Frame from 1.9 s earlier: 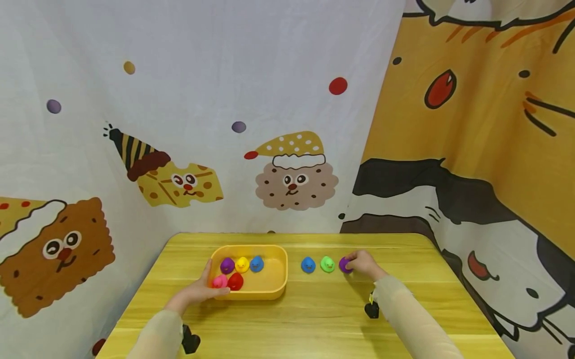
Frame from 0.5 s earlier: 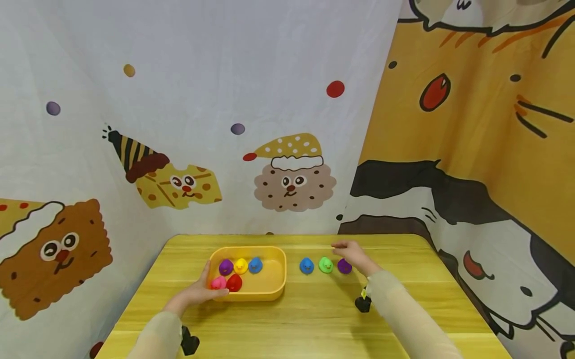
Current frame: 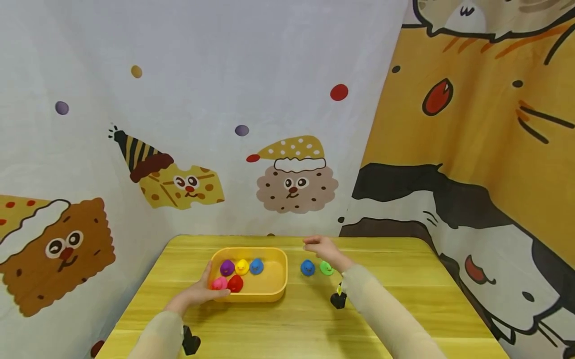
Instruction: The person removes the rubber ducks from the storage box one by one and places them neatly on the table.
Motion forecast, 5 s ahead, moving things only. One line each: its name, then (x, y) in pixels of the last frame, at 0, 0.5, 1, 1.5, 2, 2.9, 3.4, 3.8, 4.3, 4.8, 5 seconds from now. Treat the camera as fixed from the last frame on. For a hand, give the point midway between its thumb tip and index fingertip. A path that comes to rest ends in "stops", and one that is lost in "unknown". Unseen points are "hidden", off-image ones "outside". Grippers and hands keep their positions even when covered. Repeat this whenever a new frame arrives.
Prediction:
blue rubber duck: (257, 267) (257, 267) (257, 267) (257, 267) (256, 267) (256, 267) (256, 266) (253, 261) (255, 256) (266, 253) (273, 251)
right hand: (304, 245) (276, 247) (262, 257) (257, 260) (256, 265) (256, 267) (256, 267) (254, 262) (257, 257) (267, 253) (274, 252)

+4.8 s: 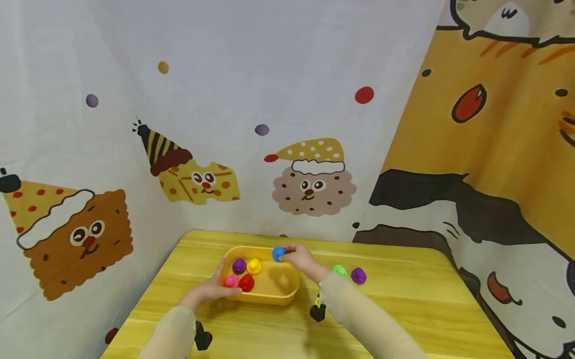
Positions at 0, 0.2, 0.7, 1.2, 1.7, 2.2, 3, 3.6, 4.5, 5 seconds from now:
blue rubber duck: (279, 254) (286, 253) (307, 253) (328, 251) (347, 253) (360, 256) (373, 262) (381, 272) (379, 276) (380, 276)
right hand: (280, 254) (287, 253) (308, 253) (330, 252) (349, 253) (363, 258) (378, 263) (385, 272) stops

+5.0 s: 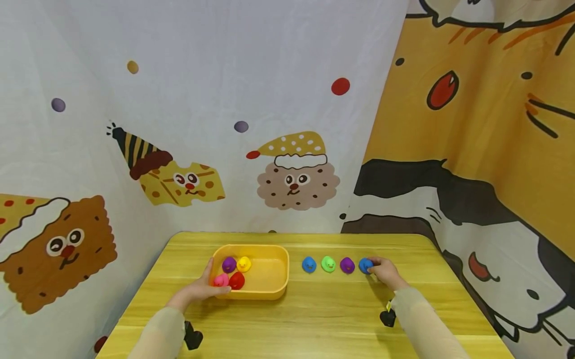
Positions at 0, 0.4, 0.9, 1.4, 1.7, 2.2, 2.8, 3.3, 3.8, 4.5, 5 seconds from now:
right hand: (371, 265) (371, 259) (348, 251) (307, 249) (285, 251) (260, 258) (241, 269) (235, 277) (232, 280) (233, 282) (237, 278)

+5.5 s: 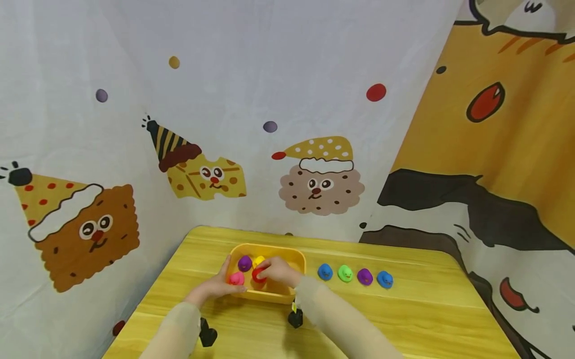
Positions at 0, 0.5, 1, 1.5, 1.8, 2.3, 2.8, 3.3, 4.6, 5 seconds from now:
red rubber duck: (259, 275) (266, 270) (272, 269) (278, 268) (282, 266) (294, 266) (303, 267) (310, 270) (327, 286) (328, 290)
right hand: (257, 276) (265, 270) (271, 268) (277, 268) (281, 266) (293, 266) (302, 267) (309, 269) (326, 286) (328, 290)

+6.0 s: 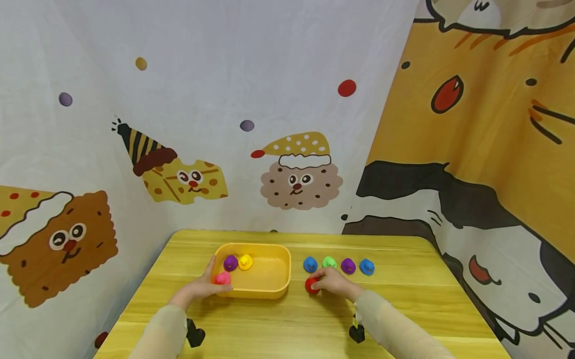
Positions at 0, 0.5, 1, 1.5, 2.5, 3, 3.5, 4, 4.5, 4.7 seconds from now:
right hand: (312, 285) (312, 283) (306, 269) (287, 260) (253, 254) (246, 258) (243, 262) (245, 266) stops

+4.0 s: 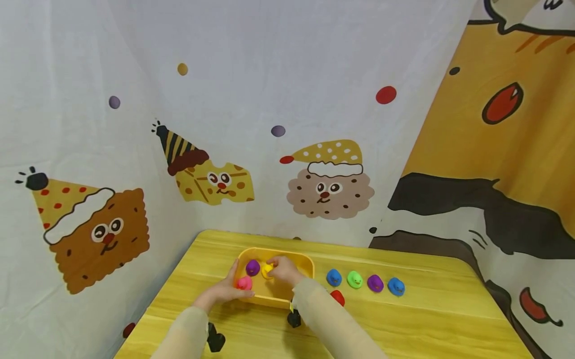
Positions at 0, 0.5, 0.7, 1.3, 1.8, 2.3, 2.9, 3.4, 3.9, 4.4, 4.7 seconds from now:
yellow rubber duck: (268, 270) (269, 274) (270, 273) (280, 270) (287, 264) (302, 257) (314, 263) (327, 270) (343, 277) (355, 287) (357, 292)
right hand: (268, 272) (270, 276) (271, 274) (280, 270) (287, 266) (302, 258) (315, 264) (328, 271) (344, 278) (356, 288) (359, 293)

